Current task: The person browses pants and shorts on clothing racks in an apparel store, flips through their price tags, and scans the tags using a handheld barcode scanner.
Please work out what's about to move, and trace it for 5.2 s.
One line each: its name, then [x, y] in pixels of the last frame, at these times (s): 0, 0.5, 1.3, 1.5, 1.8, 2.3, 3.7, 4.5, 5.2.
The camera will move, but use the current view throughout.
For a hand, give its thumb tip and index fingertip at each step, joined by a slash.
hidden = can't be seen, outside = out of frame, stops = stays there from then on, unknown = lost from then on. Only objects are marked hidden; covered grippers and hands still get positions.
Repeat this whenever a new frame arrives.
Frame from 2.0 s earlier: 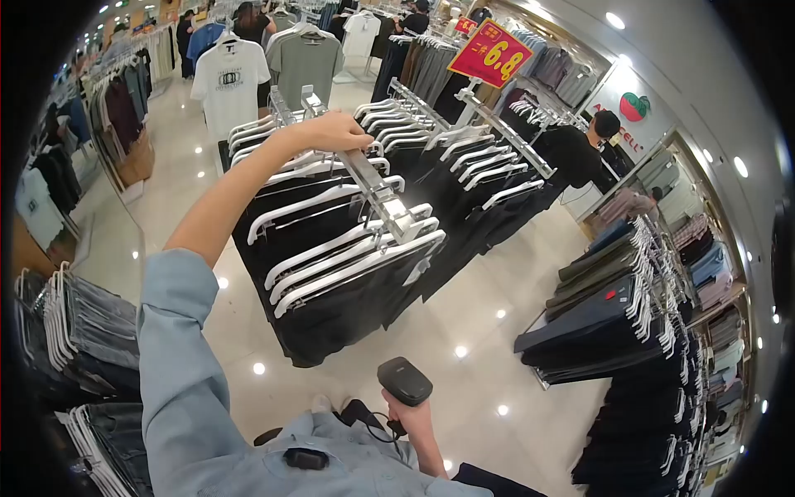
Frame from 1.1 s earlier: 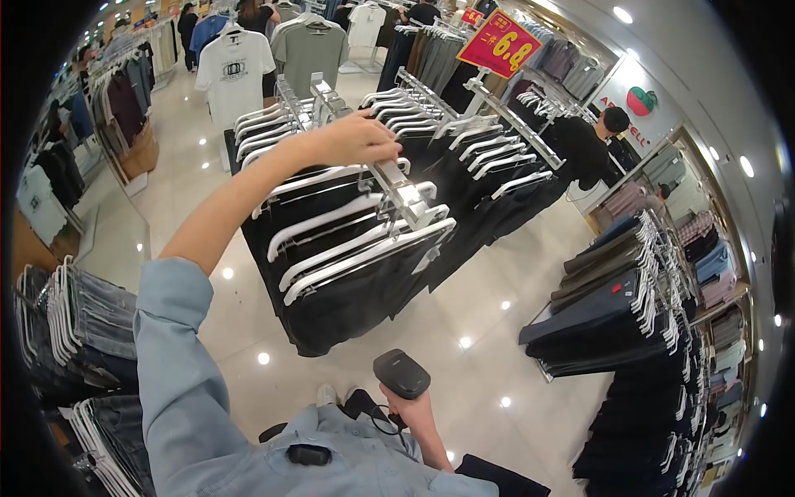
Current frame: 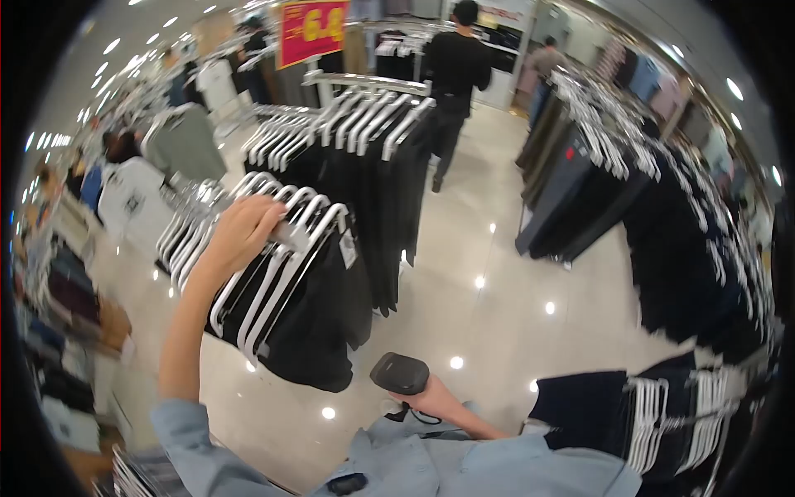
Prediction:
black handheld barcode scanner: [400, 374] [392, 377] [404, 369] [399, 372] [392, 373] [397, 370] [405, 369] [388, 365] [371, 358]
left hand: [276, 207]/[276, 218] [290, 204]/[270, 226] [274, 213]/[263, 224] [269, 204]/[270, 218] [224, 179]/[247, 185] [211, 199]/[215, 183] [188, 213]/[194, 179] [200, 218]/[208, 186] [206, 232]/[216, 190]
right hand: [391, 390]/[396, 381] [386, 394]/[392, 385] [394, 387]/[397, 378] [391, 389]/[394, 381] [386, 392]/[390, 383] [388, 390]/[392, 381] [396, 389]/[397, 383] [380, 384]/[382, 379] [365, 375]/[369, 366]

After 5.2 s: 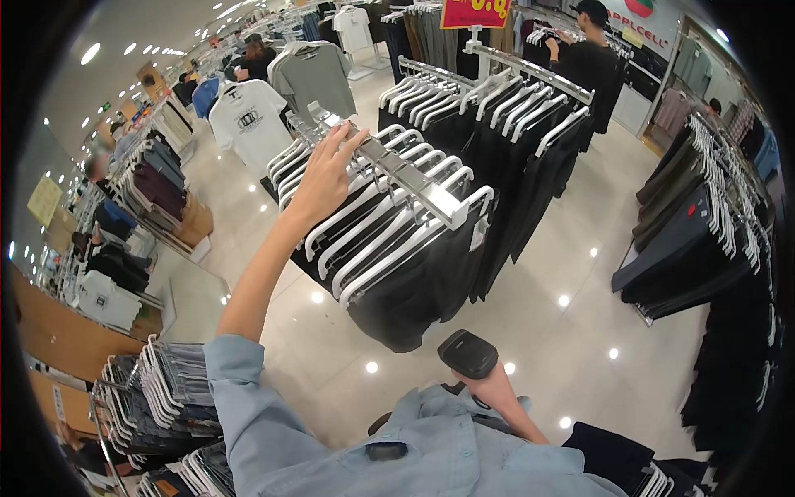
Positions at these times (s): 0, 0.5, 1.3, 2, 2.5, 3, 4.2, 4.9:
black handheld barcode scanner: [467, 354] [468, 350] [464, 358] [465, 364] [465, 369] [466, 374] [475, 370] [479, 336]
left hand: [340, 172]/[365, 132] [345, 178]/[378, 141] [355, 190]/[392, 151] [384, 219]/[424, 178] [390, 223]/[435, 187] [399, 232]/[437, 194] [428, 245]/[432, 194] [430, 285]/[426, 260]
right hand: [454, 369]/[461, 361] [454, 365]/[460, 354] [451, 373]/[456, 365] [452, 379]/[458, 368] [451, 385]/[456, 378] [451, 391]/[456, 384] [460, 388]/[467, 388] [472, 357]/[479, 355]

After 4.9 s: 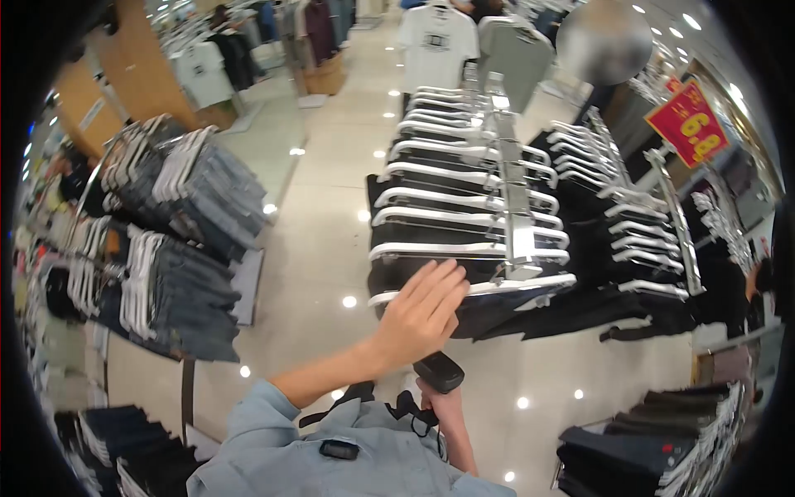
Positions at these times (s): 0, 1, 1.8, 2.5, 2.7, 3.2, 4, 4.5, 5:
black handheld barcode scanner: [440, 372] [351, 385] [217, 449] [189, 451] [175, 434] [151, 366] [165, 323] [165, 310] [130, 289]
left hand: [447, 304]/[464, 284] [247, 417]/[254, 431] [209, 487]/[202, 493] outside [191, 490]/outside [139, 420]/[140, 432] [147, 368]/[148, 369] [135, 325]/[127, 317] [134, 308]/[127, 295]
right hand: [419, 380]/[425, 384] [347, 401]/[352, 400] [223, 462]/[227, 465] [195, 466]/[197, 462] [181, 449]/[184, 446] [155, 383]/[157, 382] [163, 337]/[168, 335] [164, 321]/[167, 321] [132, 297]/[132, 301]

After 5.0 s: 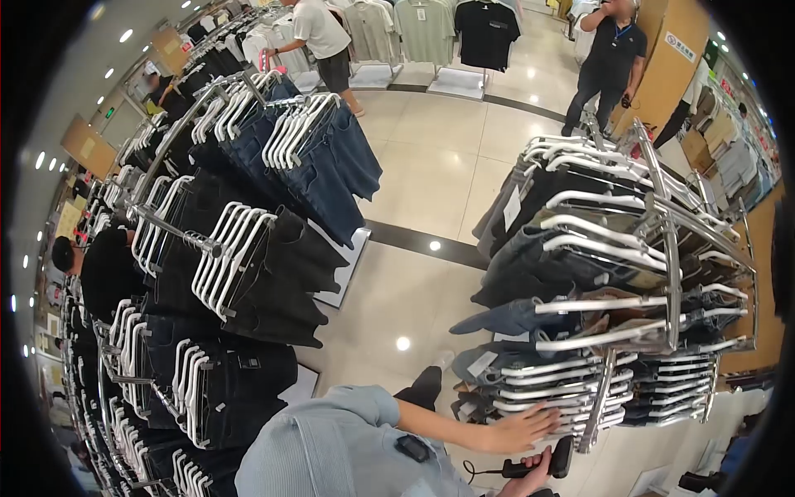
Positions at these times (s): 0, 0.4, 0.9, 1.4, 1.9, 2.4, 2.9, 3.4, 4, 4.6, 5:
black handheld barcode scanner: [560, 457] [562, 455] outside outside outside outside outside outside outside outside outside
light blue denim shorts on white hanger: [549, 406] [549, 406] [549, 406] [549, 406] [547, 406] [547, 409] [541, 421] [540, 417] [543, 429] [539, 438] [544, 448]
left hand: [533, 443]/[557, 423] [532, 438]/[562, 422] [528, 447]/[562, 433] [536, 462]/[556, 447] [548, 470]/[562, 459] [557, 458]/[567, 444] [565, 459]/[562, 443] [551, 440]/[563, 429] [574, 447]/[575, 432] [546, 449]/[551, 436] [569, 456]/[561, 451]
right hand: [550, 447]/[543, 455] [547, 444]/[543, 451] [556, 492]/outside outside outside outside outside outside outside outside outside

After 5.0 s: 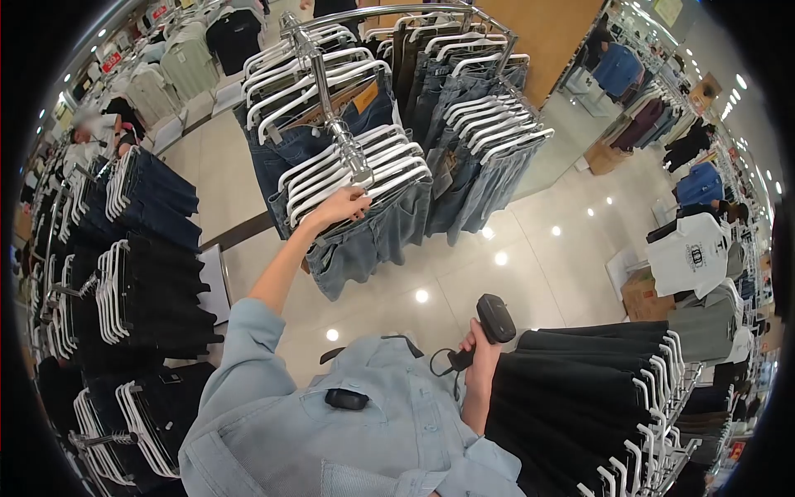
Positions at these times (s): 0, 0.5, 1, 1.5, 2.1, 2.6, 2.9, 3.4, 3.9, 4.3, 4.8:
black handheld barcode scanner: [496, 318] [491, 322] [468, 317] [455, 311] [416, 289] [394, 298] [389, 309] [356, 318] [359, 319] [359, 317] [370, 308]
orange and white price tag: hidden hidden [316, 293] [334, 284] [336, 281] [308, 297] [320, 293] [318, 288] [318, 288] [315, 291] [311, 290]
left hand: [370, 200]/[367, 207] [330, 212]/[339, 226] [320, 259]/[326, 259] [317, 267]/[324, 274] [314, 263]/[320, 266] [307, 265]/[304, 276] [306, 271]/[309, 267] [304, 260]/[309, 263] [302, 256]/[309, 262] [303, 258]/[314, 266] [311, 263]/[319, 273]
right hand: [472, 320]/[477, 324] [469, 323]/[472, 329] [444, 321]/[448, 323] [434, 314]/[438, 320] [394, 298]/[399, 302] [375, 310]/[381, 315] [372, 323]/[378, 327] [347, 335]/[355, 337] [352, 333]/[360, 339] [351, 334]/[358, 336] [356, 323]/[364, 326]

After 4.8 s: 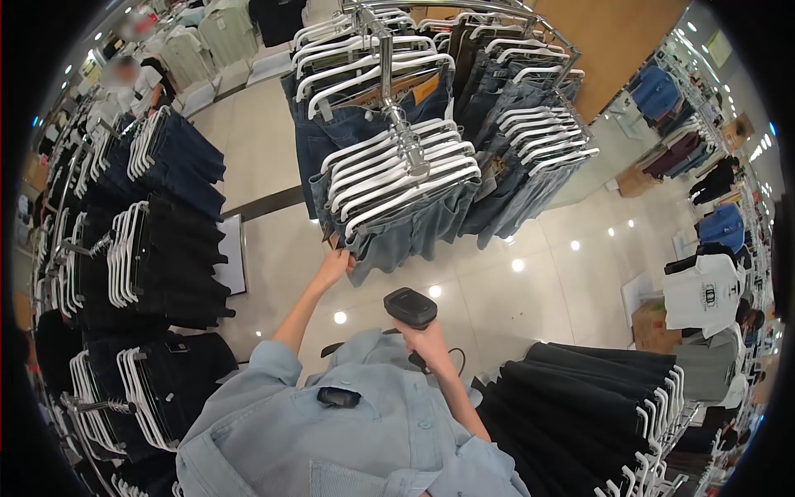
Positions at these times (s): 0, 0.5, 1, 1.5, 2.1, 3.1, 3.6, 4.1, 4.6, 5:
black handheld barcode scanner: [410, 308] [442, 303] [451, 288] [452, 280] [413, 272] [373, 262] [389, 265] [392, 268] stops
light blue denim shorts on white hanger: [414, 229] [416, 228] [418, 219] [414, 231] [430, 217] [408, 206] [420, 210] stops
left hand: [346, 250]/[352, 262] [351, 246]/[347, 236] [358, 256]/[355, 247] [361, 258]/[363, 243] [372, 275]/[375, 260] [358, 295]/[375, 274] [343, 251]/[341, 239] [363, 258]/[360, 240] [361, 265]/[360, 255] [360, 261]/[351, 266]
right hand: [394, 322]/[401, 326] [423, 315]/[428, 319] [434, 297]/[439, 305] [435, 287]/[435, 293] [399, 284]/[404, 289] [372, 274]/[378, 259] [385, 274]/[391, 264] [389, 277]/[395, 267] stops

